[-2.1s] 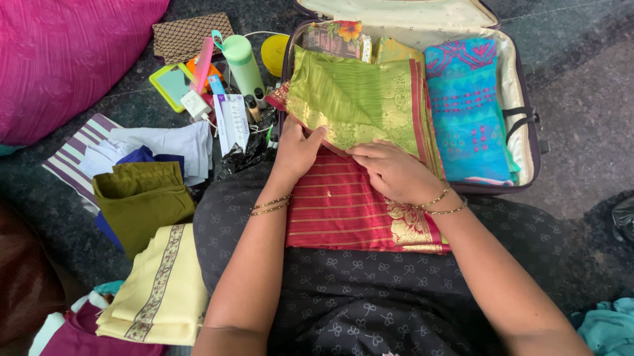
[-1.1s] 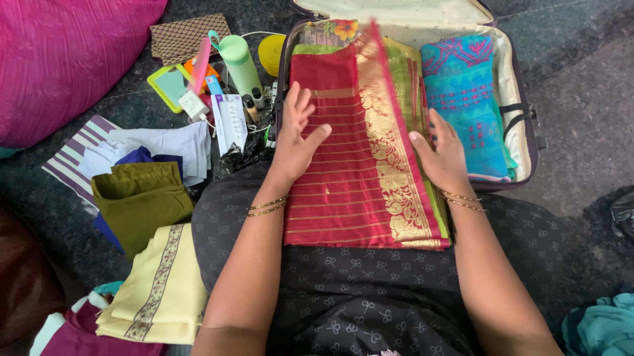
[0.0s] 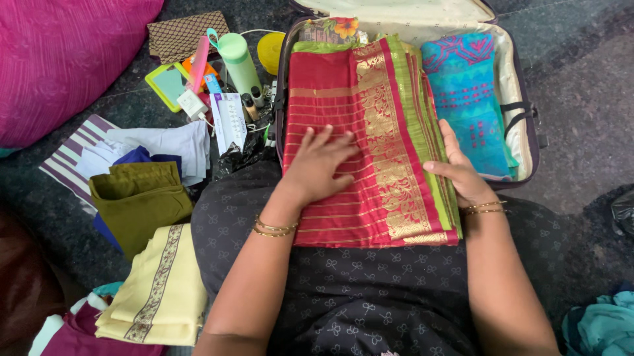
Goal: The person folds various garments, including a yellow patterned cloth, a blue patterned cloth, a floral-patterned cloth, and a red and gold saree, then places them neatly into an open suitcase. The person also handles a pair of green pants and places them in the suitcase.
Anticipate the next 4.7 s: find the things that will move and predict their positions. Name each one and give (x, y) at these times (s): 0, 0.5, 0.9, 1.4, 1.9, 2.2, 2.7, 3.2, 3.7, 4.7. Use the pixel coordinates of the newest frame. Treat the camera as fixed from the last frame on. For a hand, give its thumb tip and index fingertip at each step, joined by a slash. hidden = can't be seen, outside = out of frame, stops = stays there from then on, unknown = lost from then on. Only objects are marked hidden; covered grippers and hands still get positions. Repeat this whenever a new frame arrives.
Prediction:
red and gold saree with green lining: (363, 146) (357, 140) (327, 145) (325, 145) (322, 141) (323, 141) (326, 143) (330, 144) (351, 133) (410, 105)
left hand: (352, 182)/(357, 148) (341, 155)/(353, 147) (301, 120)/(294, 111) (302, 135)/(286, 132) (288, 125)/(280, 127) (289, 128)/(277, 130) (290, 138)/(281, 142) (301, 137)/(284, 137) (334, 139)/(325, 104) (374, 155)/(367, 164)
right hand: (427, 165)/(438, 121) (377, 165)/(404, 91) (297, 190)/(305, 125) (367, 164)/(361, 148) (345, 242)/(351, 186) (353, 249)/(346, 217) (368, 237)/(365, 228) (367, 166)/(376, 142) (371, 167)/(378, 124) (425, 178)/(427, 150)

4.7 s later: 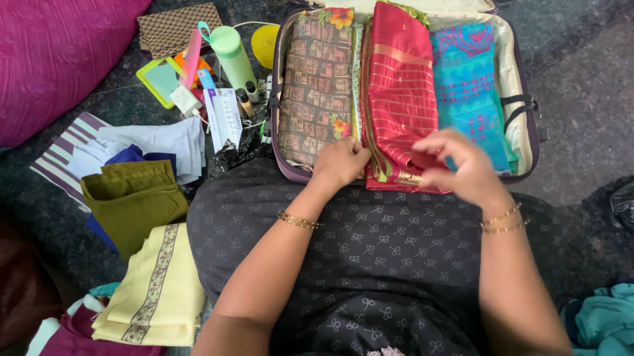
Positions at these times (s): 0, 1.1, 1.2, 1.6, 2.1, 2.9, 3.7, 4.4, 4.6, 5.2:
left hand: (367, 151)/(360, 160) (379, 183)/(381, 159) (378, 182)/(383, 160) (379, 181)/(375, 173) (384, 193)/(374, 182) (402, 193)/(407, 176) (402, 181)/(402, 183) (394, 153)/(390, 143) (341, 135)/(330, 111) (363, 166)/(345, 162)
right hand: (419, 175)/(421, 145) (411, 187)/(398, 160) (417, 186)/(412, 161) (414, 181)/(412, 177) (411, 169)/(411, 166) (364, 73)/(383, 25) (358, 64)/(370, 30) (362, 63)/(372, 34) (363, 48)/(378, 16) (294, 64)/(302, 27)

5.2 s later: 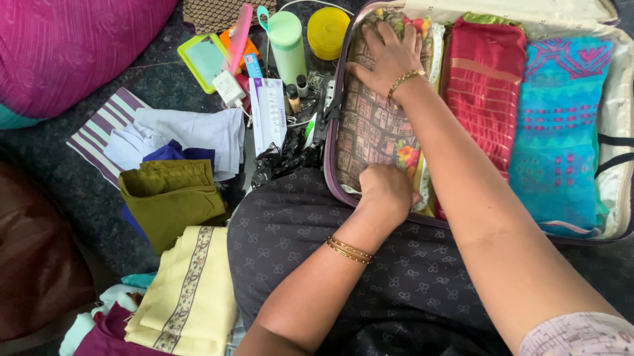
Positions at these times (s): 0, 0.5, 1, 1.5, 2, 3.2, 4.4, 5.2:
folded olive green pants: (171, 199) (171, 199) (171, 199) (171, 199) (174, 191) (290, 200) (378, 135) (379, 138)
left hand: (418, 198)/(396, 189) (424, 196)/(402, 185) (377, 157)/(372, 161) (208, 179)/(206, 164) (153, 218)/(111, 218) (252, 271)/(248, 249) (354, 150)/(342, 104) (341, 182)/(348, 147)
right hand: (352, 70)/(366, 26) (356, 91)/(374, 45) (388, 163)/(384, 123) (311, 187)/(307, 169) (230, 259)/(218, 248) (317, 262)/(303, 192) (405, 155)/(435, 106) (409, 171)/(401, 160)

